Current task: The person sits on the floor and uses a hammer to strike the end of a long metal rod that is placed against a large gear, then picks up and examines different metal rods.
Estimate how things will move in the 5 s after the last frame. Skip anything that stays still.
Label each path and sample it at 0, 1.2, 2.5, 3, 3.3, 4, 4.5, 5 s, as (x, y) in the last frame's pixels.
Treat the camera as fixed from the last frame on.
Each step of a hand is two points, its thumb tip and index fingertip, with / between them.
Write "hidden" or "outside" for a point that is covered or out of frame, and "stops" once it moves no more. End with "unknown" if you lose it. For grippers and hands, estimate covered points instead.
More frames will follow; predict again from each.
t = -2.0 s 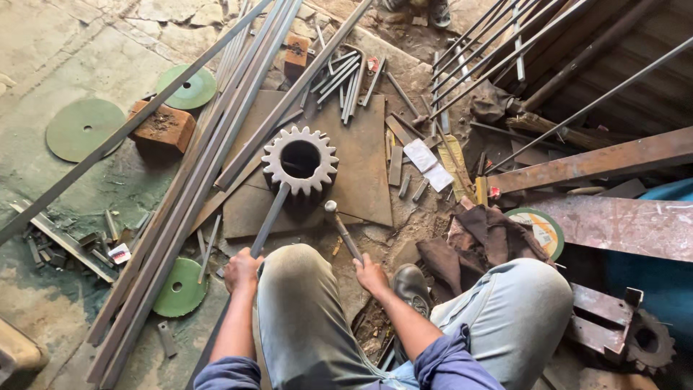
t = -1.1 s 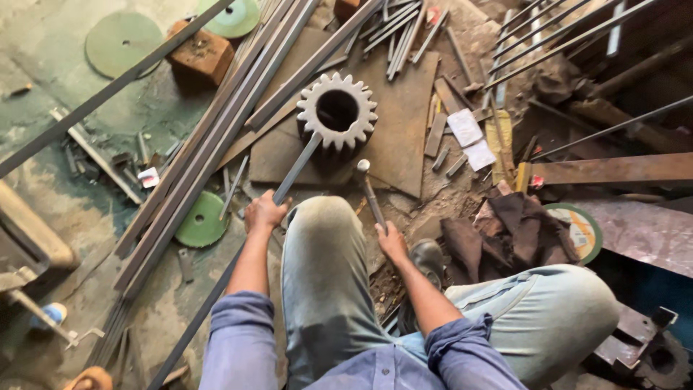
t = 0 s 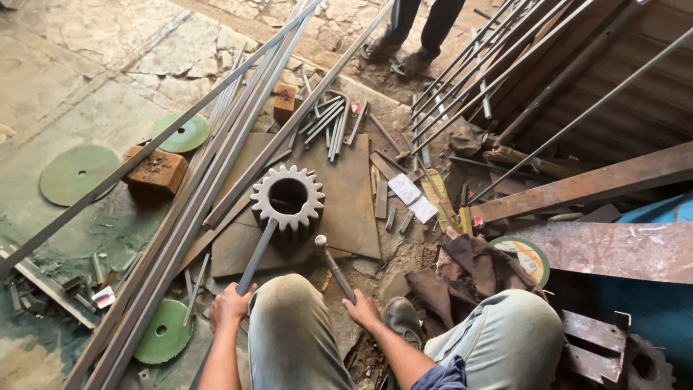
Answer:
hammer with wooden handle: (337, 271) (336, 270) (340, 277) (340, 278) (339, 278) (339, 274) (338, 232) (292, 225)
long grey angle-iron rod: (232, 305) (239, 293) (239, 300) (241, 299) (241, 299) (229, 321) (205, 379) outside
left hand: (256, 285)/(241, 288) (255, 285)/(240, 290) (261, 265)/(254, 273) (261, 266)/(255, 272) (261, 266)/(255, 272) (257, 267)/(251, 271) (255, 267)/(252, 268) (253, 271)/(249, 273)
right hand: (341, 298)/(352, 295) (340, 295)/(346, 297) (343, 304)/(351, 305) (342, 304)/(350, 305) (341, 304)/(350, 305) (341, 299)/(349, 299) (346, 270)/(344, 275) (315, 245)/(323, 244)

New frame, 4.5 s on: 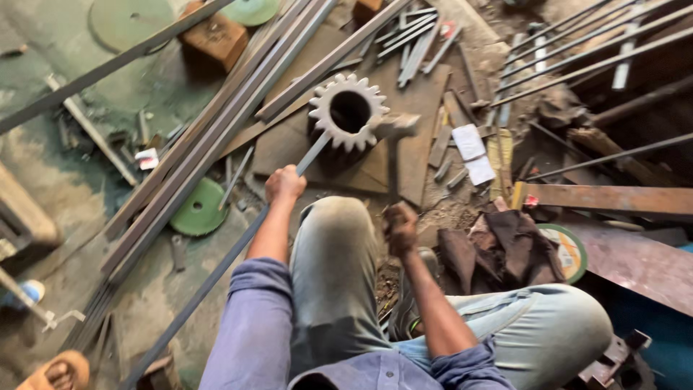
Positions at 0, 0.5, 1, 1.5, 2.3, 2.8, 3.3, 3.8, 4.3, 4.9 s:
hammer with wooden handle: (394, 168) (350, 145) (375, 182) (373, 178) (423, 137) (357, 154) (349, 144) (383, 110) (385, 185) (398, 195)
long grey angle-iron rod: (231, 258) (210, 279) (235, 254) (245, 236) (210, 279) (210, 282) (202, 286) (201, 283) (211, 274) (213, 259)
left hand: (299, 175)/(294, 174) (296, 178)/(290, 178) (311, 171)/(294, 172) (304, 182)/(293, 189) (300, 183)/(283, 181) (278, 183)/(276, 163) (279, 179)/(273, 146) (278, 176)/(273, 145) (294, 183)/(275, 150) (194, 296)/(169, 299)
right hand: (390, 207)/(385, 211) (368, 173)/(374, 175) (381, 212)/(388, 214) (380, 210)/(388, 213) (404, 180)/(390, 182) (362, 183)/(359, 188) (363, 170)/(359, 176) (378, 157)/(375, 156) (389, 209)/(391, 209) (406, 215)/(405, 202)

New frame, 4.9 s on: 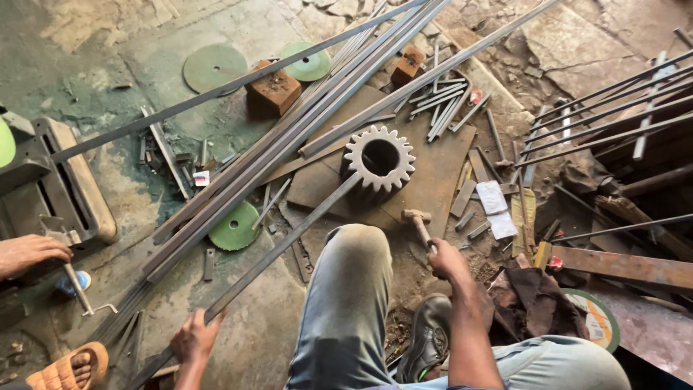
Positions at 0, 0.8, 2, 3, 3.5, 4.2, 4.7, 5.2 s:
hammer with wooden handle: (426, 237) (438, 225) (435, 213) (435, 224) (432, 226) (426, 224) stops
long grey angle-iron rod: (249, 278) (340, 219) (364, 196) (387, 170) (398, 147) (591, 155) (599, 157) (591, 151)
left hand: (227, 311)/(205, 312) (353, 220)/(341, 201) (341, 238)/(336, 209) (359, 228)/(349, 227) (348, 212)/(352, 233) (579, 194)/(628, 168) (578, 169)/(629, 199) (572, 154)/(610, 203)
right hand: (432, 256)/(432, 244) (450, 223)/(449, 218) (439, 210)/(440, 209) (438, 221)/(438, 218) (441, 227)/(441, 228) (439, 232)/(457, 219) (443, 238)/(434, 228) (462, 232)/(444, 221)

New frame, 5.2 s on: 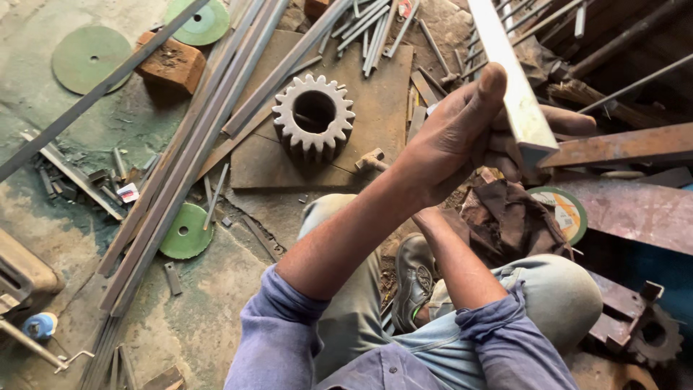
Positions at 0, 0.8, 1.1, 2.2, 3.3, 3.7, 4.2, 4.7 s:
hammer with wooden handle: (384, 168) (386, 163) (386, 160) (372, 195) (377, 93) (423, 37) (394, 141) (374, 190)
long grey angle-iron rod: (506, 65) (283, 190) (285, 161) (262, 241) (272, 236) (274, 236) (298, 138) (306, 94)
left hand: (482, 76)/(538, 122) (242, 376)/(225, 362) (252, 295)/(237, 286) (253, 273)/(246, 293) (242, 333)/(233, 349) (234, 347)/(219, 351) (262, 251)/(251, 242) (285, 219)/(271, 199)
right hand: (419, 169)/(400, 162) (401, 157)/(403, 154) (400, 156)/(403, 155) (374, 208)/(367, 219) (383, 137)/(372, 141) (407, 79)/(403, 59) (385, 177)/(386, 186) (373, 219)/(380, 211)

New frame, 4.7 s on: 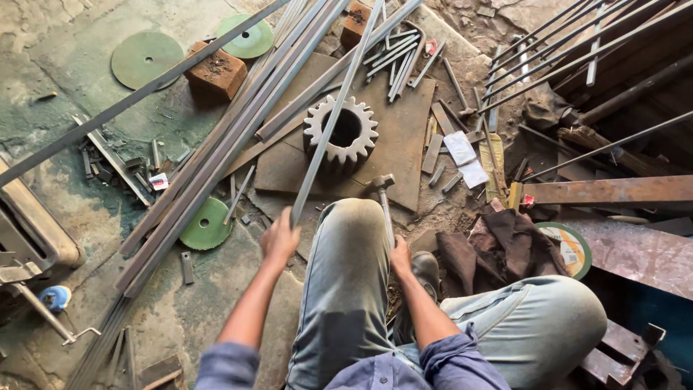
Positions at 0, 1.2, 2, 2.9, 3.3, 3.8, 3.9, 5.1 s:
hammer with wooden handle: (387, 211) (395, 217) (404, 196) (404, 203) (394, 196) (391, 193) (392, 193) (396, 201)
long grey angle-iron rod: (335, 114) (340, 112) (559, 136) (389, 129) (345, 139) (354, 119) (355, 115) (355, 140)
left hand: (299, 228)/(289, 208) (295, 191)/(297, 204) (542, 180)/(588, 147) (385, 166)/(398, 185) (323, 221)/(311, 221) (333, 189)/(323, 197) (331, 188)/(324, 197) (325, 212)/(318, 221)
right hand: (383, 238)/(390, 232) (391, 241)/(401, 228) (436, 197)/(440, 185) (415, 213)/(412, 203) (407, 208)/(406, 195) (407, 206)/(405, 195) (408, 206)/(404, 195) (410, 216)/(408, 205)

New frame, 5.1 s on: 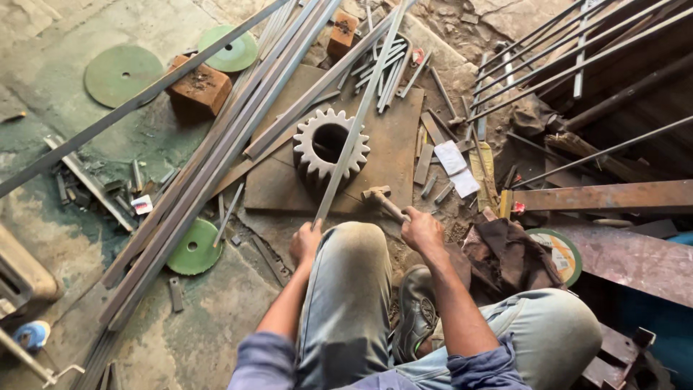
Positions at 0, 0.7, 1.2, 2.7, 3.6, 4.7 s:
hammer with wooden handle: (392, 208) (388, 208) (384, 207) (407, 124) (358, 160) (368, 162)
long grey angle-iron rod: (349, 146) (298, 189) (299, 198) (261, 265) (234, 297) (233, 283)
left hand: (320, 220)/(313, 229) (245, 330)/(237, 331) (315, 171)/(310, 184) (269, 257)/(265, 273) (228, 342)/(213, 347) (262, 243)/(247, 258)
right hand: (407, 223)/(404, 211) (398, 228)/(405, 213) (386, 241)/(379, 245) (401, 179)/(393, 189) (366, 194)/(368, 201) (377, 203)/(373, 216)

